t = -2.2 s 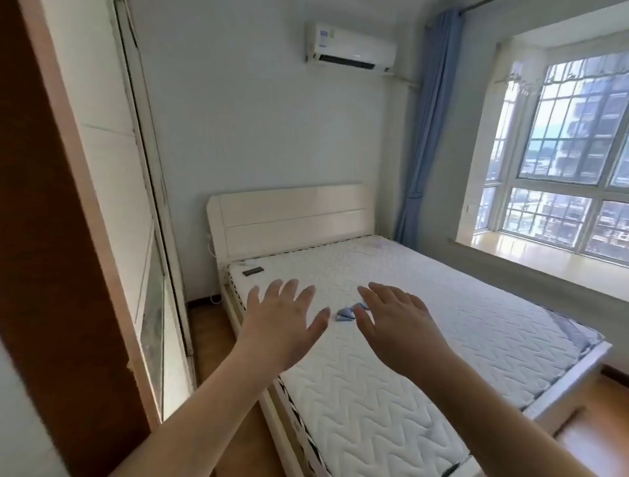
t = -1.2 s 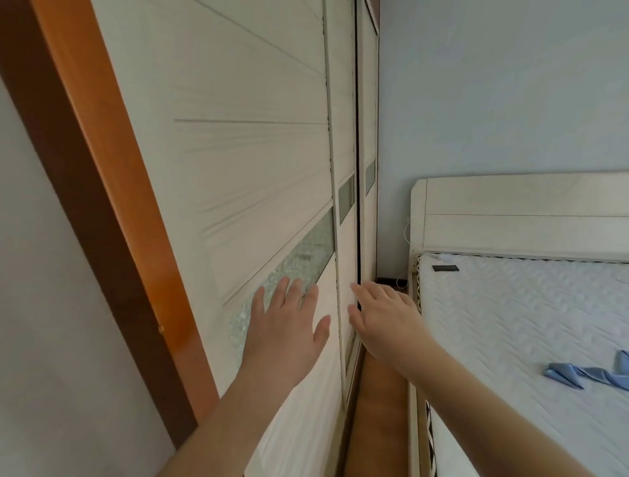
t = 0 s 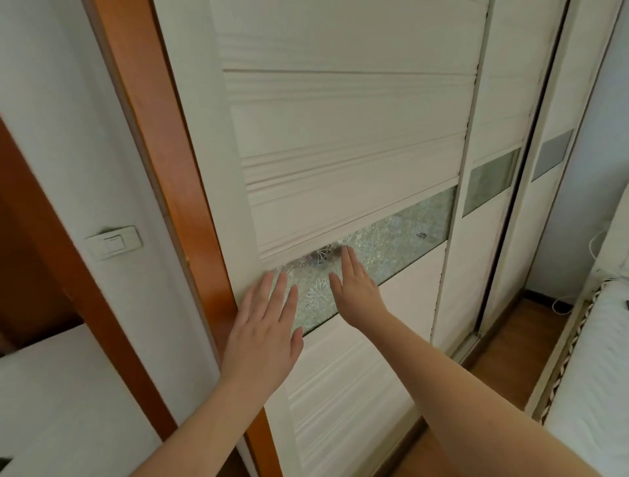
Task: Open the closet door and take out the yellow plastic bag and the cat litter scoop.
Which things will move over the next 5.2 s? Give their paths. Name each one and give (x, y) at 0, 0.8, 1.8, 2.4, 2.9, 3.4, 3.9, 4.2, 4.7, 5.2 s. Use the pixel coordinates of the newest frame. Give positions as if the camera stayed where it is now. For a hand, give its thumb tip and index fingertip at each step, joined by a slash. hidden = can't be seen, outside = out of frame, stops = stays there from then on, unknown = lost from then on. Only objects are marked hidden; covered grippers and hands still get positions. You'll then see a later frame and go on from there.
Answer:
white sliding closet door with glass strip: (374, 234) (383, 228) (396, 224) (409, 218) (442, 201) (464, 189) (476, 183) (482, 183) (477, 189) (477, 189)
left hand: (299, 325)/(288, 290) (305, 315)/(293, 279) (322, 314)/(298, 269) (341, 306)/(323, 258) (382, 273)/(374, 232) (398, 245)/(399, 218) (387, 238)/(389, 208) (375, 240)/(374, 210) (358, 295)/(353, 267) (328, 355)/(324, 324)
right hand: (331, 272)/(345, 247) (329, 250)/(356, 238) (264, 213)/(299, 165) (303, 204)/(332, 165) (362, 184)/(385, 153) (406, 171)/(425, 145) (434, 166)/(450, 138) (441, 196)/(450, 176) (388, 268)/(388, 253) (347, 328)/(351, 305)

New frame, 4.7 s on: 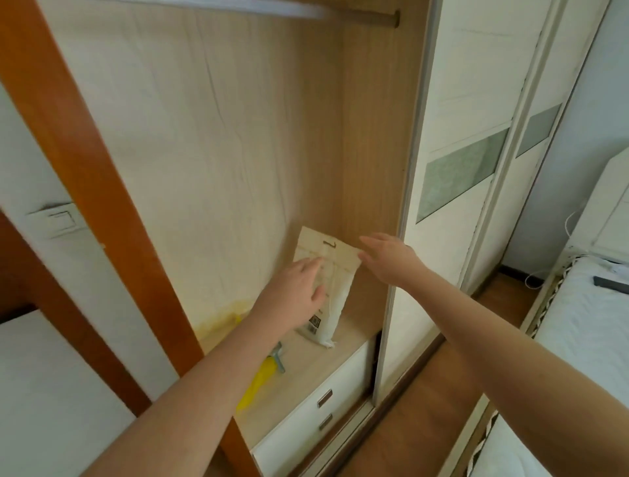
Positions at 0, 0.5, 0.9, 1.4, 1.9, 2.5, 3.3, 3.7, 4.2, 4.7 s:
yellow plastic bag: (258, 379) (258, 379) (258, 379) (258, 379) (258, 379) (258, 379) (258, 379) (246, 366) (261, 361) (278, 328)
light blue litter scoop: (277, 354) (277, 354) (277, 354) (277, 354) (277, 354) (277, 354) (270, 347) (275, 349) (285, 331) (303, 295)
left hand: (324, 281)/(320, 250) (291, 344)/(289, 311) (276, 352)/(273, 320) (282, 350)/(274, 323) (266, 339)/(251, 323) (255, 355)/(243, 336) (231, 360)/(224, 342) (233, 366)/(224, 363) (246, 360)/(245, 357) (295, 328)/(299, 329)
right hand: (359, 251)/(361, 234) (314, 315)/(319, 290) (307, 341)/(310, 312) (293, 325)/(292, 302) (282, 310)/(276, 294) (279, 339)/(272, 327) (275, 363)/(282, 362) (277, 359)/(283, 369) (290, 351)/(290, 354) (308, 312)/(312, 320)

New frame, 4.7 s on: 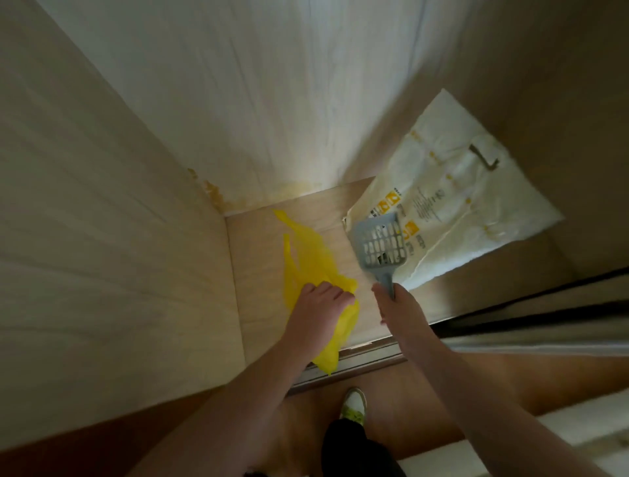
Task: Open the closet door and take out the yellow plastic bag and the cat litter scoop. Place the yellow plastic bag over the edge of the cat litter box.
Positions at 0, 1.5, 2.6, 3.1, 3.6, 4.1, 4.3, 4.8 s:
yellow plastic bag: (316, 285) (296, 471) outside hidden hidden hidden hidden hidden
light blue litter scoop: (379, 248) (395, 414) outside hidden hidden hidden hidden hidden
left hand: (339, 311)/(348, 307) outside outside outside unknown
right hand: (374, 285)/(376, 300) outside outside unknown

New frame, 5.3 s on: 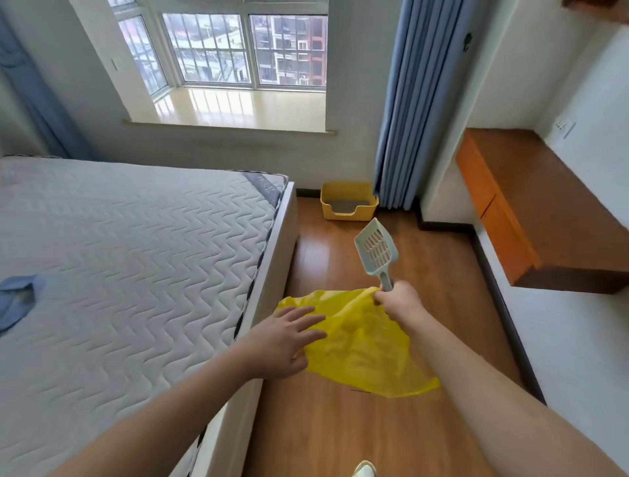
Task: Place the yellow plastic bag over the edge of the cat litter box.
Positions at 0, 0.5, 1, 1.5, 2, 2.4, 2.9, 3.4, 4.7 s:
yellow plastic bag: (359, 342) (375, 313) (351, 253) (341, 226) (357, 200) (363, 179) (349, 163) (344, 163) (349, 188)
light blue litter scoop: (376, 251) (392, 227) (393, 218) (387, 192) (397, 174) (400, 155) (384, 143) (380, 148) (369, 176)
left hand: (307, 357)/(323, 337) (347, 290)/(348, 263) (315, 230)/(328, 231) (296, 203)/(307, 204) (336, 180)/(335, 184) (337, 160)/(341, 164) (334, 147)/(332, 153) (331, 151)/(329, 157) (332, 180)/(333, 183)
right hand: (375, 295)/(377, 293) (385, 273)/(391, 267) (387, 244)/(392, 245) (387, 217)/(390, 219) (395, 191)/(397, 195) (397, 169)/(394, 172) (380, 153)/(378, 156) (373, 157)/(372, 160) (366, 183)/(368, 185)

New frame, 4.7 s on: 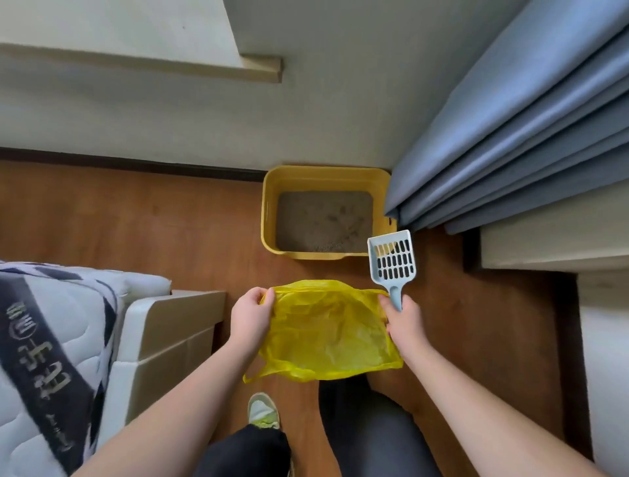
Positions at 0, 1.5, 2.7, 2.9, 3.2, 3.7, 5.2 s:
yellow plastic bag: (324, 330) (313, 290) (321, 279) (324, 279) (324, 279) (313, 277) (305, 280)
light blue litter scoop: (392, 263) (337, 273) (306, 294) (312, 287) (315, 287) (326, 281) (325, 292)
left hand: (272, 288)/(275, 299) (290, 259)/(294, 256) (301, 276)/(308, 274) (294, 275)/(299, 272) (288, 285)/(293, 264) (281, 296)/(286, 271) (292, 285)/(300, 273)
right hand: (381, 297)/(384, 307) (335, 291)/(336, 295) (334, 292)/(331, 288) (335, 285)/(332, 278) (339, 287)/(336, 280) (350, 288)/(344, 281) (347, 294)/(338, 283)

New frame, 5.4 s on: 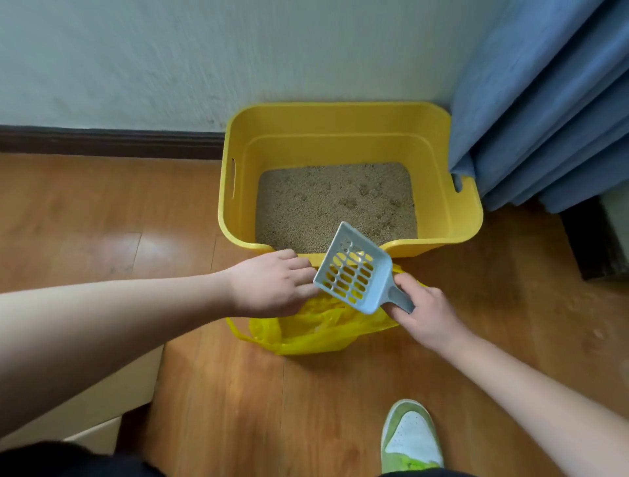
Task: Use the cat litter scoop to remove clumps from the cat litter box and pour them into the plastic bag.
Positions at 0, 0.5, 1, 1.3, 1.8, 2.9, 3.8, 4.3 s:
yellow plastic bag: (314, 320) (327, 309) stops
light blue litter scoop: (356, 270) (403, 202) (368, 227) (350, 223) (347, 206) (343, 172) (326, 268) (312, 320)
small cat litter clump: (348, 204) (348, 204) (348, 204) (348, 204) (349, 196) (345, 174) (343, 273) hidden
left hand: (306, 296)/(305, 289) (275, 212)/(264, 185) (271, 208)/(264, 172) (272, 210)/(268, 176) (273, 209)/(267, 178) (270, 206)/(266, 178) (267, 205)/(263, 183) (269, 209)/(264, 185)
right hand: (382, 306)/(389, 288) (439, 207)/(439, 226) (397, 233)/(395, 238) (366, 229)/(358, 237) (350, 219)/(344, 229) (357, 199)/(347, 208) (356, 296)/(359, 315) (348, 325)/(336, 345)

